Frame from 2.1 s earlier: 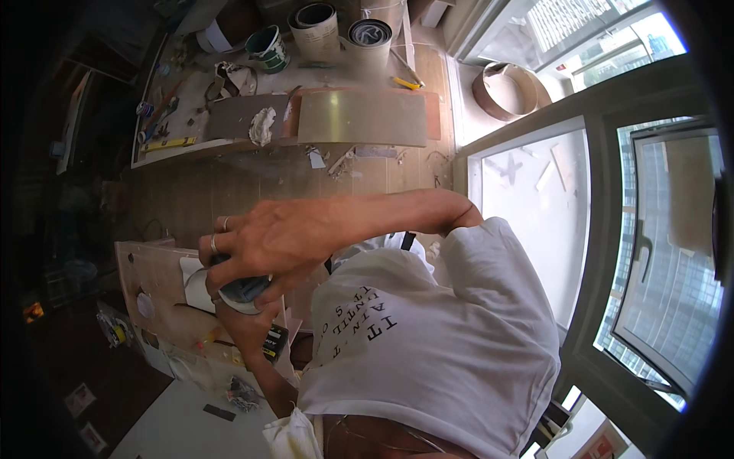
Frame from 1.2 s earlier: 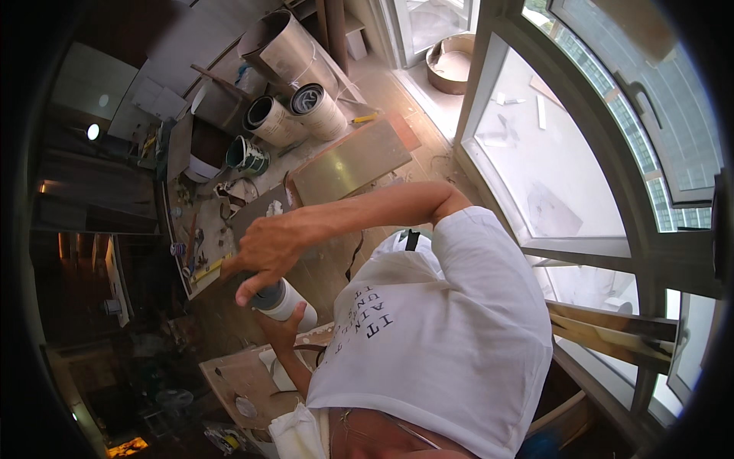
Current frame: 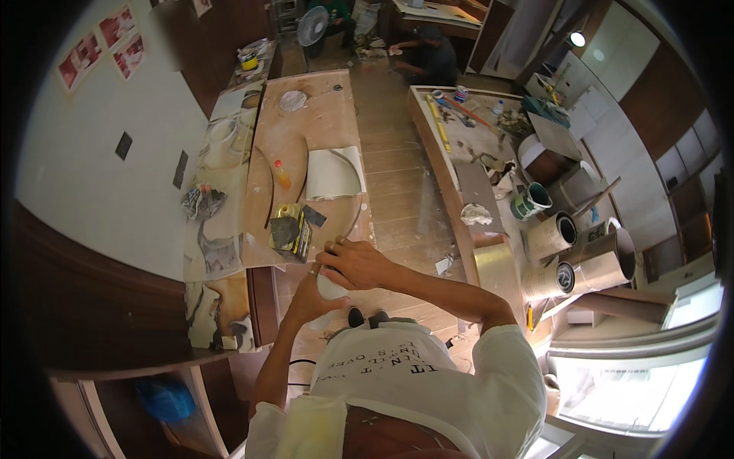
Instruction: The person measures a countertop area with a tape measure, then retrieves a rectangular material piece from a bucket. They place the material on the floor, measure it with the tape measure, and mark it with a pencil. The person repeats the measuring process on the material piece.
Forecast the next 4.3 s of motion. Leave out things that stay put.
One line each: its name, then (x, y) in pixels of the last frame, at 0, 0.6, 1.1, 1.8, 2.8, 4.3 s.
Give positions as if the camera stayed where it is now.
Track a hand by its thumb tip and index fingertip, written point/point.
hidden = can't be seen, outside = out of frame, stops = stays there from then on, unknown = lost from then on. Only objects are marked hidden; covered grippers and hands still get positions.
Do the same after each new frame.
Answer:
white metal tumbler: (331, 287) (306, 285) (226, 352) (193, 434) hidden hidden
dark round tumbler lid: (330, 272) (253, 320) (213, 344) (179, 445) hidden hidden
left hand: (348, 302)/(333, 266) (327, 297)/(301, 271) (238, 358)/(219, 357) (288, 370)/(282, 374) (336, 244)/(324, 232) (591, 360)/(592, 361)
right hand: (326, 273)/(324, 263) (295, 263)/(297, 259) (245, 278)/(238, 268) (282, 299)/(279, 284) (474, 320)/(482, 309) (571, 393)/(569, 395)

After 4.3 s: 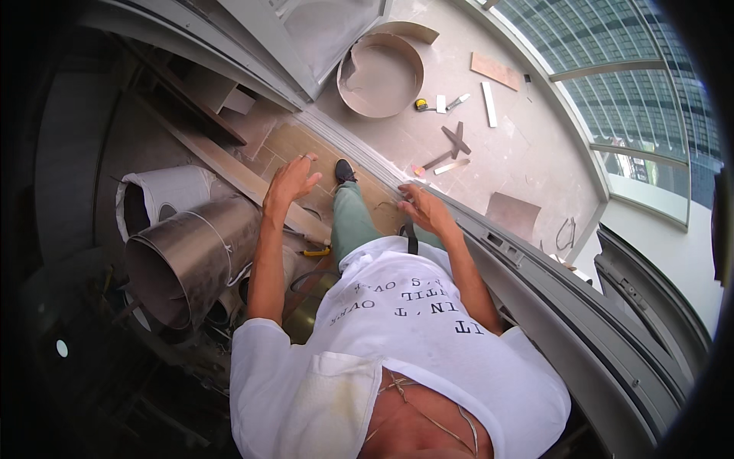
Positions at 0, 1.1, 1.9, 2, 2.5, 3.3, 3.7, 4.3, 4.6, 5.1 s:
yellow and black tape measure: (421, 104) (421, 104) (433, 118) (439, 109) (383, 90) (303, 137) (267, 168) (299, 230) (323, 237) (359, 260)
left hand: (318, 176)/(314, 158) (437, 134)/(436, 126) (422, 123)/(419, 122) (415, 110)/(410, 114) (383, 78)/(376, 84) (289, 130)/(268, 134) (240, 209)/(234, 214) (417, 369)/(420, 374) (455, 353)/(462, 358) (463, 345)/(474, 353)
right hand: (403, 205)/(404, 190) (424, 114)/(429, 113) (428, 117)/(434, 121) (433, 109)/(436, 110) (393, 79)/(387, 81) (277, 131)/(289, 144) (254, 171)/(269, 178) (305, 242)/(301, 243) (330, 247)/(323, 247) (330, 270)/(326, 262)

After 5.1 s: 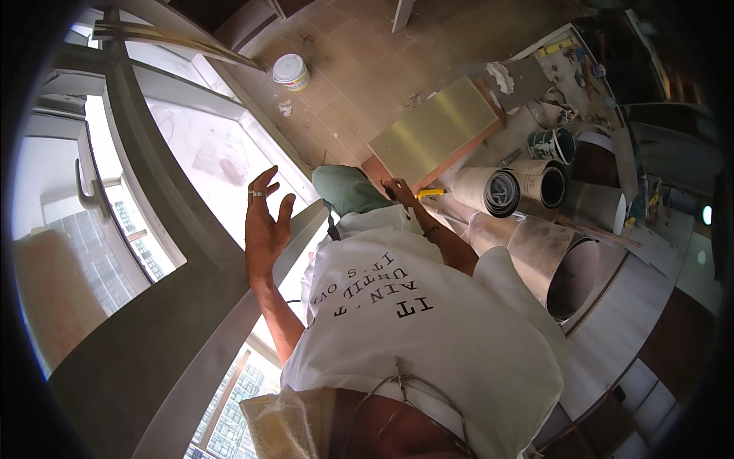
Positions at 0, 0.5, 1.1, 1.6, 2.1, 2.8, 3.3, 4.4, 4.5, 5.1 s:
yellow and black tape measure: (391, 192) (388, 132) (441, 50) outside (521, 5) outside outside (617, 7) (618, 8) (629, 32)
left hand: (292, 196)/(275, 170) (275, 105)/(262, 85) outside outside outside outside outside (633, 3)/(634, 4) (634, 5)/(635, 6) (640, 39)/(638, 41)
right hand: (423, 195)/(425, 195) (385, 117)/(386, 121) (447, 38)/(440, 46) outside (529, 5)/(520, 3) outside outside (607, 12)/(603, 11) (608, 14)/(604, 13) (629, 38)/(626, 37)

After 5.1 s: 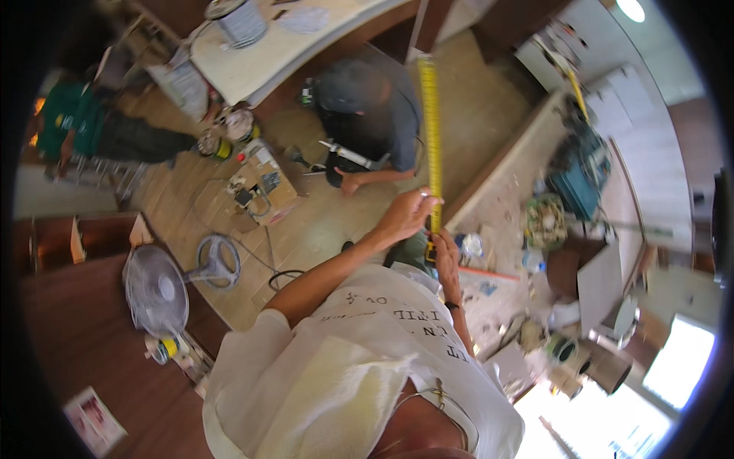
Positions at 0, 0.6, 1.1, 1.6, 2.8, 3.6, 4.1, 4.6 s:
yellow and black tape measure: (432, 252) (573, 138) (590, 73) (574, 48) (521, 12) (503, 18) (485, 21) (485, 19)
left hand: (435, 200)/(436, 203) outside outside outside (299, 82)/(297, 82) (290, 84)/(290, 86) stops
right hand: (437, 236)/(428, 235) (555, 151)/(553, 145) (580, 105)/(578, 103) (566, 61)/(565, 65) (515, 9)/(514, 15) (495, 11)/(496, 18) (479, 14)/(480, 19) (479, 17)/(480, 19)

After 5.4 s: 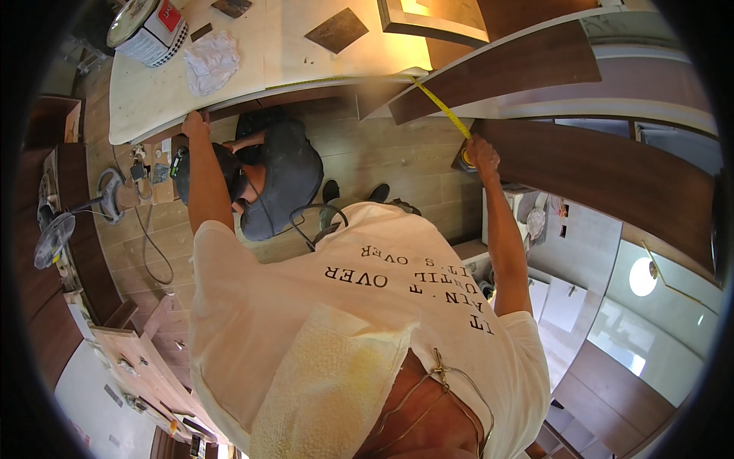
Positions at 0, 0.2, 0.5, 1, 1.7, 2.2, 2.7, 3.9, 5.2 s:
yellow and black tape measure: (468, 158) (472, 160) (472, 165) (492, 141) (462, 128) (455, 123) (457, 126) (416, 120) (396, 100)
left hand: (193, 111)/(194, 110) (193, 111)/(194, 110) (192, 112)/(193, 112) (191, 113)/(193, 113) (211, 117)/(203, 121) (195, 115)/(196, 113) (212, 117)/(199, 126) (177, 121)/(181, 117) (163, 107)/(164, 107)
right hand: (472, 138)/(478, 145) (473, 141)/(477, 144) (471, 148)/(476, 149) (489, 122)/(492, 124) (457, 116)/(458, 108) (458, 110)/(460, 109) (457, 107)/(458, 109) (426, 107)/(427, 106) (429, 99)/(427, 99)

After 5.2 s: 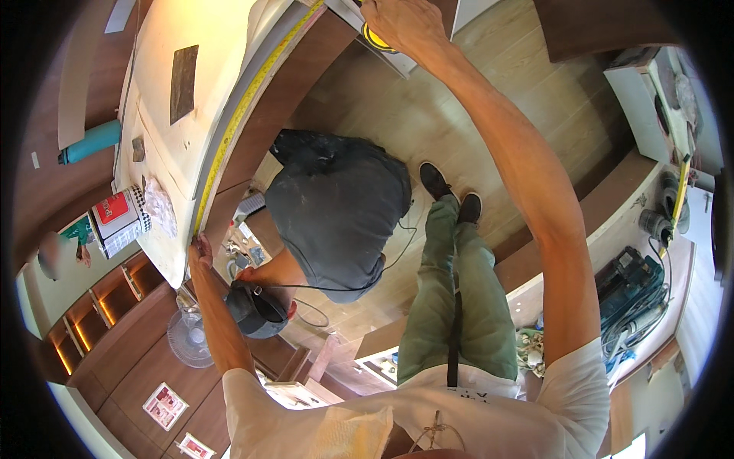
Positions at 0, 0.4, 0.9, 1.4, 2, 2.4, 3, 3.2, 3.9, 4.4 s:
yellow and black tape measure: (378, 37) (371, 37) (372, 39) (374, 37) (374, 35) (374, 34) (379, 37) (413, 61) (584, 174) (551, 270)
left hand: (192, 234)/(195, 231) (192, 234)/(194, 232) (192, 236)/(193, 233) (192, 236)/(193, 233) (192, 237)/(194, 234) (191, 236)/(194, 234) (193, 238)/(196, 235) (197, 238)/(202, 235) (260, 218)/(261, 220) (348, 258)/(353, 238)
right hand: (374, 2)/(380, 4) (370, 5)/(376, 7) (373, 4)/(377, 5) (373, 2)/(379, 4) outside/(379, 1) outside/(381, 0) outside/(384, 1) (402, 19)/(408, 22) (547, 161)/(541, 140) (500, 219)/(473, 200)

